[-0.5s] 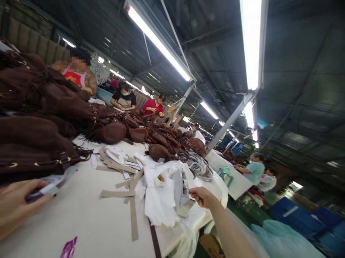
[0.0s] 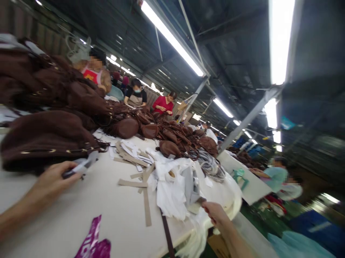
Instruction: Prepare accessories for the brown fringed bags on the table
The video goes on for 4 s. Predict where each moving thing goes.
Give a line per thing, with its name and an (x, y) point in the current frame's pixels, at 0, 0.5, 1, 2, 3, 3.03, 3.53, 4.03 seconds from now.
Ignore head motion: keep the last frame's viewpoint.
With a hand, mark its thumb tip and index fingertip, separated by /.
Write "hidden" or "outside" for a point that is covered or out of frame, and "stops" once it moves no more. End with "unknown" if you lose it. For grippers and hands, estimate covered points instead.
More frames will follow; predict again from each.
coiled grey-white strip bundle: (80, 168) (94, 169) (94, 171) (97, 177) (97, 175) (97, 175) (97, 175) (99, 170)
small piece of clear tape: (201, 201) (157, 191) (84, 175) hidden hidden hidden hidden hidden
left hand: (86, 171)/(83, 170) (83, 177)/(86, 175) (84, 178)/(83, 175) (84, 178)/(82, 182) (87, 183)/(83, 184) (87, 183)/(83, 183) (91, 185)/(82, 177) (88, 183)/(90, 181)

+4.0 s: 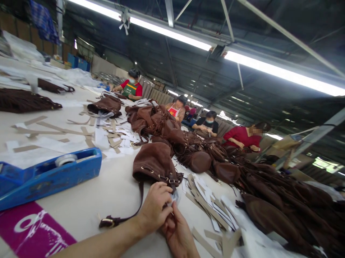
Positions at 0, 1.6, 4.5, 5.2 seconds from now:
coiled grey-white strip bundle: (174, 196) (180, 219) stops
right hand: (174, 202)/(168, 208) outside unknown

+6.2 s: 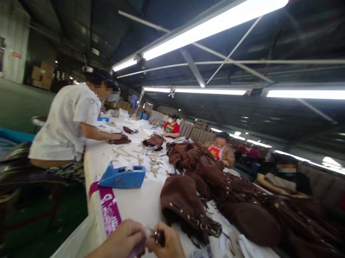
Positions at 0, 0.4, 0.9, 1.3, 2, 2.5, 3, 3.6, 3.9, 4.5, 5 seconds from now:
brown strap with metal buckle: (157, 236) (161, 231) (155, 230) (149, 233) (148, 238) (147, 242) (147, 240) (151, 233) (143, 234) (148, 240) (150, 241)
translucent white wrapping strip: (139, 247) (128, 249) (139, 245) (141, 247) (133, 243) (128, 241) (126, 245) (128, 254) (125, 246) (127, 250) (131, 256)
left hand: (150, 234)/(144, 250) (144, 237)/(135, 240) (142, 250)/(138, 247) (141, 243)/(132, 248) unknown
right hand: (147, 244)/(152, 246) (162, 226)/(154, 232) (154, 229)/(152, 237) (149, 242)/(141, 232) unknown

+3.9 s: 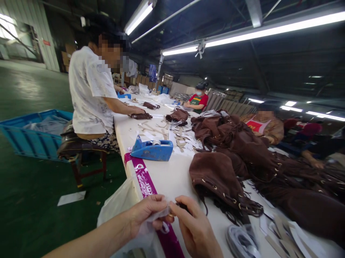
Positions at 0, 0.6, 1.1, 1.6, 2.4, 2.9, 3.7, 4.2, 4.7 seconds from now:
brown strap with metal buckle: (177, 207) (183, 215) (185, 216) (186, 224) (183, 223) (184, 222) (185, 213) (187, 216) (188, 220)
translucent white wrapping strip: (160, 214) (162, 218) (166, 224) (169, 226) (169, 232) (170, 233) (165, 230) (167, 225) (169, 221)
left hand: (170, 203)/(169, 203) (166, 217)/(162, 217) (168, 229)/(163, 221) (173, 227)/(167, 227) (178, 226)/(170, 234) (177, 232)/(172, 241) (175, 221)/(168, 221) unknown
right hand: (180, 215)/(167, 207) (183, 217)/(182, 217) (186, 221)/(184, 218) (184, 229)/(183, 227) (184, 229)/(181, 225) (184, 227)/(181, 225) (186, 215)/(183, 210) unknown

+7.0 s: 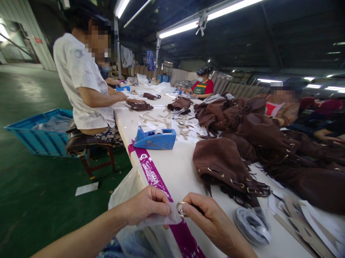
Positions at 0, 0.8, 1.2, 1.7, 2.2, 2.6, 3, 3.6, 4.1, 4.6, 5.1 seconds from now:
brown strap with metal buckle: (182, 209) (180, 212) (180, 212) (179, 211) (188, 201) (189, 202) (189, 202) (187, 208) (186, 209) (191, 195) (209, 209)
translucent white wrapping strip: (168, 216) (168, 219) (168, 220) (166, 219) (169, 218) (168, 216) (166, 215) (169, 221) (170, 220) (169, 215) (194, 197)
left hand: (173, 213)/(173, 216) (171, 218)/(169, 226) (172, 221)/(167, 225) (174, 215)/(169, 216) (179, 213)/(172, 218) (174, 220)/(167, 213) (177, 211)/(171, 214) (174, 223)/(176, 203) (177, 220)/(176, 204) (175, 208)/(176, 210) (191, 202)/(194, 208)
right hand: (180, 204)/(185, 219) (179, 208)/(185, 223) (182, 209)/(187, 223) (181, 207)/(186, 221) (188, 198)/(193, 212) (189, 198)/(192, 212) (188, 199)/(192, 212) (186, 203)/(191, 216) (186, 208)/(191, 220) (190, 199)/(196, 209) (197, 186)/(199, 202)

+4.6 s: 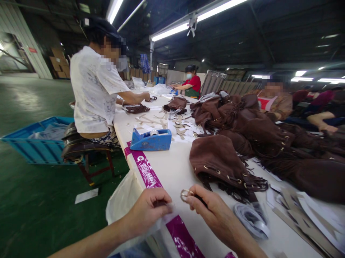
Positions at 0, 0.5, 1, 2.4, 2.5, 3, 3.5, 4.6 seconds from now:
brown strap with metal buckle: (187, 195) (204, 208) (202, 206) (190, 207) (191, 206) (188, 210) stops
translucent white wrapping strip: (165, 216) (189, 196) (178, 221) (173, 213) (173, 213) (174, 212) (172, 222) (172, 222)
left hand: (171, 210)/(172, 211) (185, 202)/(188, 207) (186, 217)/(189, 210) (181, 217)/(173, 208) (181, 217)/(172, 208) (183, 217)/(176, 210) (187, 218)/(178, 215) (187, 221)/(177, 214)
right hand: (185, 199)/(191, 209) (191, 185)/(194, 201) (185, 208)/(195, 217) (188, 209)/(188, 209) (188, 208)/(188, 209) (187, 213)/(185, 213) (187, 218)/(183, 208) (186, 222)/(183, 211)

